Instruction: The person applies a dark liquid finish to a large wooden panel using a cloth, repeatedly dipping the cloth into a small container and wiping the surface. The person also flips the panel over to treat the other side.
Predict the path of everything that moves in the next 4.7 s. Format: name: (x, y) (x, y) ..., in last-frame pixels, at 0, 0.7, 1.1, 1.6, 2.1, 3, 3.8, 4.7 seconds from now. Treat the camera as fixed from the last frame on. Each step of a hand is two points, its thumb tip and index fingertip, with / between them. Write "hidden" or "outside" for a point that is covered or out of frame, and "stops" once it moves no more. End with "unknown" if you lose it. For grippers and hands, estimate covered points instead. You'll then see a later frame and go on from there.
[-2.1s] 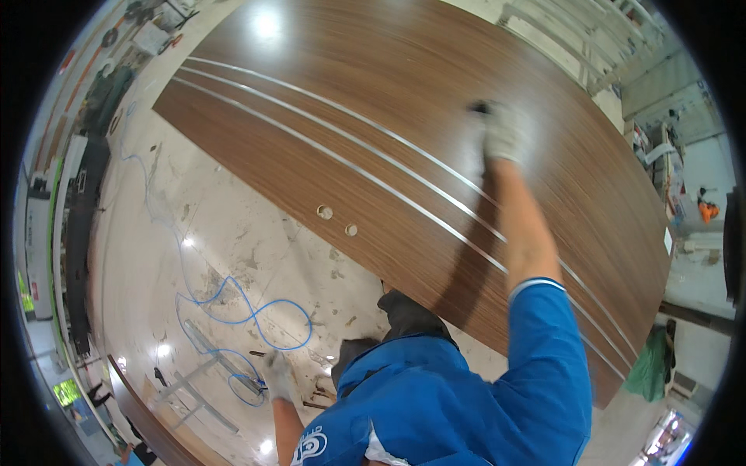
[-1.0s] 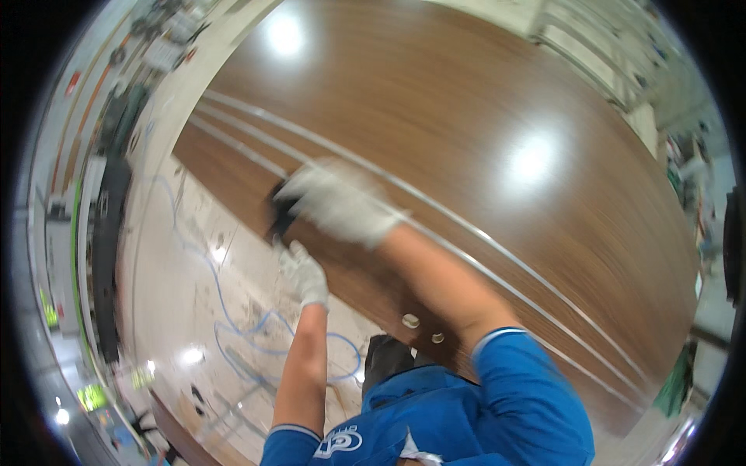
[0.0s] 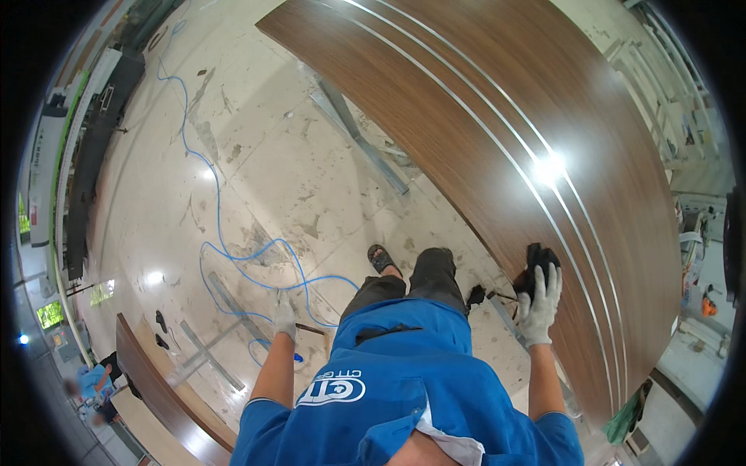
black wiping cloth: (537, 266) (371, 106) (349, 80) (296, 30) (296, 4) outside outside (383, 63)
left hand: (285, 291)/(278, 285) (280, 224)/(277, 223) (276, 215)/(276, 221) (221, 138)/(226, 146) (236, 112)/(241, 119) (322, 17)/outside (310, 14)/(311, 1) (230, 55)/(228, 54)
right hand: (522, 291)/(539, 267) (379, 135)/(366, 108) (354, 108)/(344, 83) (299, 48)/(294, 33) (294, 19)/(297, 10) outside outside/(322, 1) (395, 74)/(392, 62)

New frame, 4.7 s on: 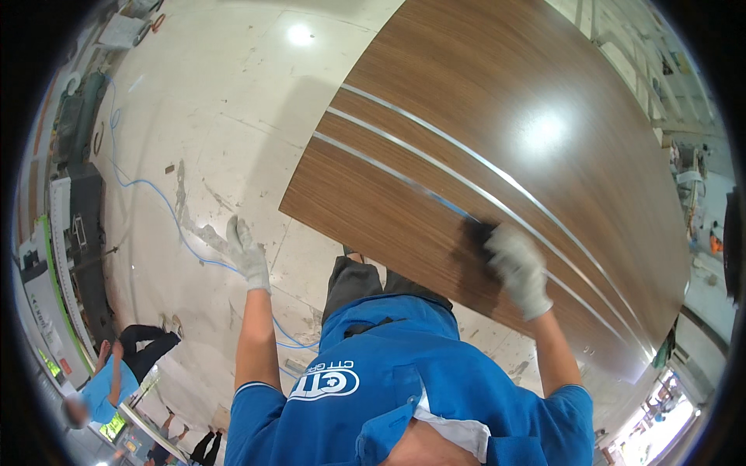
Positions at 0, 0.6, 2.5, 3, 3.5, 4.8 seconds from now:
black wiping cloth: (480, 239) (520, 195) (460, 398) (469, 380) hidden (477, 401)
left hand: (241, 224)/(232, 215) (223, 248)/(221, 240) (452, 241)/(460, 211) (543, 252)/(559, 228) (548, 298)/(562, 272) (539, 251)/(540, 250)
right hand: (499, 258)/(495, 245) (524, 207)/(534, 194) (479, 389)/(474, 385) (471, 385)/(468, 381) (460, 408)/(457, 401) (485, 402)/(481, 398)

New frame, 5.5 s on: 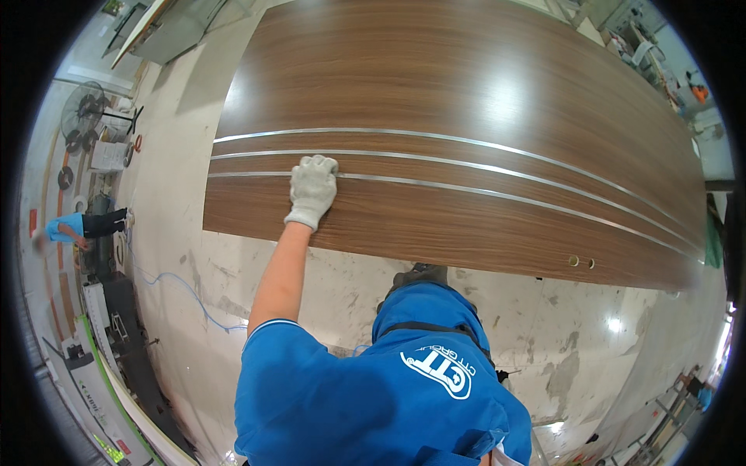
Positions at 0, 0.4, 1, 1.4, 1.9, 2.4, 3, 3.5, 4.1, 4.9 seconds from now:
black wiping cloth: (501, 376) (512, 368) (495, 379) (486, 383) (487, 380) (487, 378) (479, 379) (483, 373) (477, 375) (549, 293)
left hand: (328, 174)/(333, 172) (253, 171)/(257, 167) (413, 182)/(402, 173) (416, 179)/(402, 170) (443, 208)/(442, 185) (468, 176)/(457, 139) (465, 228)/(465, 188) (527, 244)/(534, 207) (548, 248)/(559, 215) (412, 214)/(402, 181)
right hand: (518, 369)/(514, 366) (522, 364)/(518, 360) (507, 373)/(504, 370) (495, 379)/(493, 377) (499, 374)/(497, 372) (499, 372)/(496, 368) (492, 372)/(489, 369) (494, 370)/(493, 367) (488, 371)/(487, 368) (551, 297)/(554, 292)

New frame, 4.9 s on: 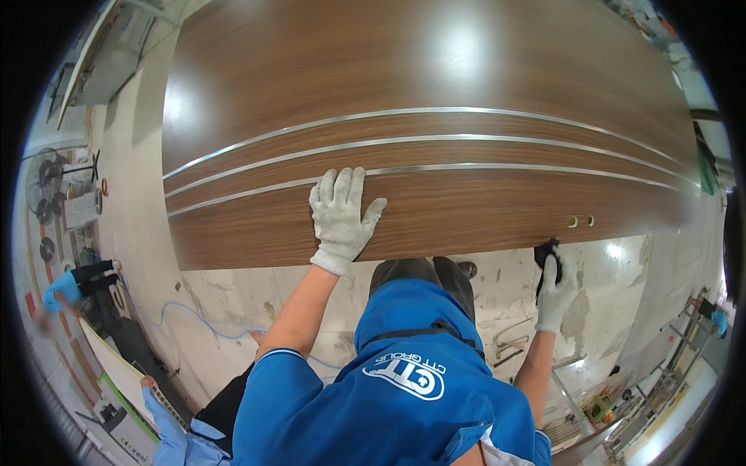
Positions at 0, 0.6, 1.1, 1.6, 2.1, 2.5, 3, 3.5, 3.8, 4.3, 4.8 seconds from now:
black wiping cloth: (547, 256) (538, 219) (529, 223) (512, 221) (491, 192) (499, 210) (583, 205) (579, 207) (577, 203) (580, 197) (582, 189)
left hand: (380, 202)/(360, 170) (379, 221)/(359, 202) (350, 220)/(330, 203) (333, 212)/(320, 190) (314, 199)/(314, 172) (419, 231)/(417, 197) (495, 217)/(514, 181) (551, 216)/(567, 184) (560, 213)/(573, 180) (560, 208)/(567, 168) (415, 207)/(398, 159)
right hand: (550, 260)/(552, 254) (525, 229)/(536, 215) (514, 234)/(529, 218) (501, 230)/(516, 209) (475, 207)/(493, 188) (478, 225)/(493, 209) (576, 205)/(587, 200) (572, 206)/(584, 199) (572, 201)/(581, 195) (575, 193)/(584, 188) (578, 185)/(586, 181)

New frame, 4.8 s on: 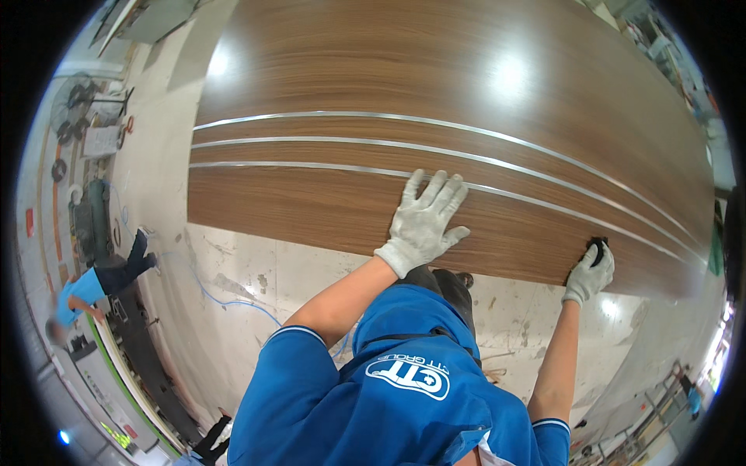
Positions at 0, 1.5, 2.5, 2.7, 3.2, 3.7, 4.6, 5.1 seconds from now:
black wiping cloth: (598, 249) (522, 365) (576, 378) (573, 377) (605, 376) (660, 332) (706, 245) (696, 257)
left hand: (467, 232)/(466, 188) (573, 261)/(587, 233) (663, 287)/(671, 273) (673, 292)/(680, 280) (687, 284)/(692, 270) (689, 268)/(696, 254) (675, 293)/(670, 300) (678, 298)/(670, 307)
right hand: (596, 246)/(603, 244) (524, 366)/(526, 364) (581, 379)/(578, 380) (578, 378)/(574, 378) (611, 370)/(608, 368) (663, 330)/(662, 328) (705, 251)/(705, 246) (698, 254)/(699, 253)

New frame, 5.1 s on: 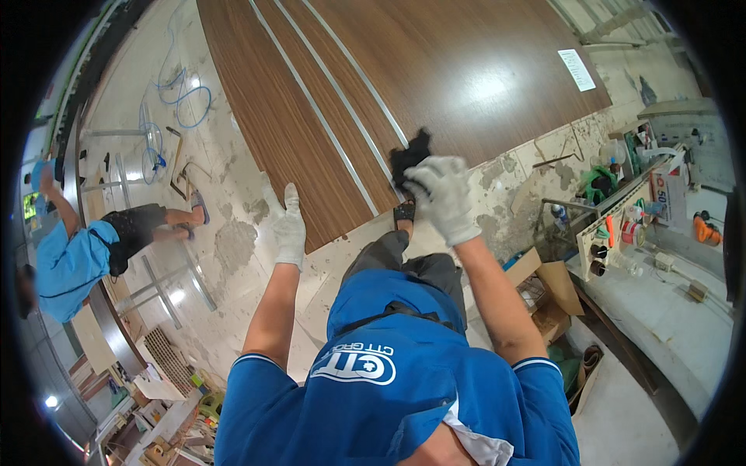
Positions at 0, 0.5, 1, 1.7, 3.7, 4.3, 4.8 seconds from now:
black wiping cloth: (409, 161) (443, 151) (418, 158) (421, 161) (522, 65) (457, 82) (468, 88)
left hand: (291, 186)/(263, 175) (293, 186)/(267, 176) (292, 185)/(265, 175) (303, 182)/(273, 174) (289, 195)/(296, 199) (279, 193)/(293, 189) (274, 188)/(294, 188)
right hand: (428, 174)/(427, 160) (445, 173)/(446, 157) (438, 182)/(428, 164) (440, 178)/(428, 157) (512, 62)/(507, 45) (457, 94)/(448, 75) (461, 120)/(454, 95)

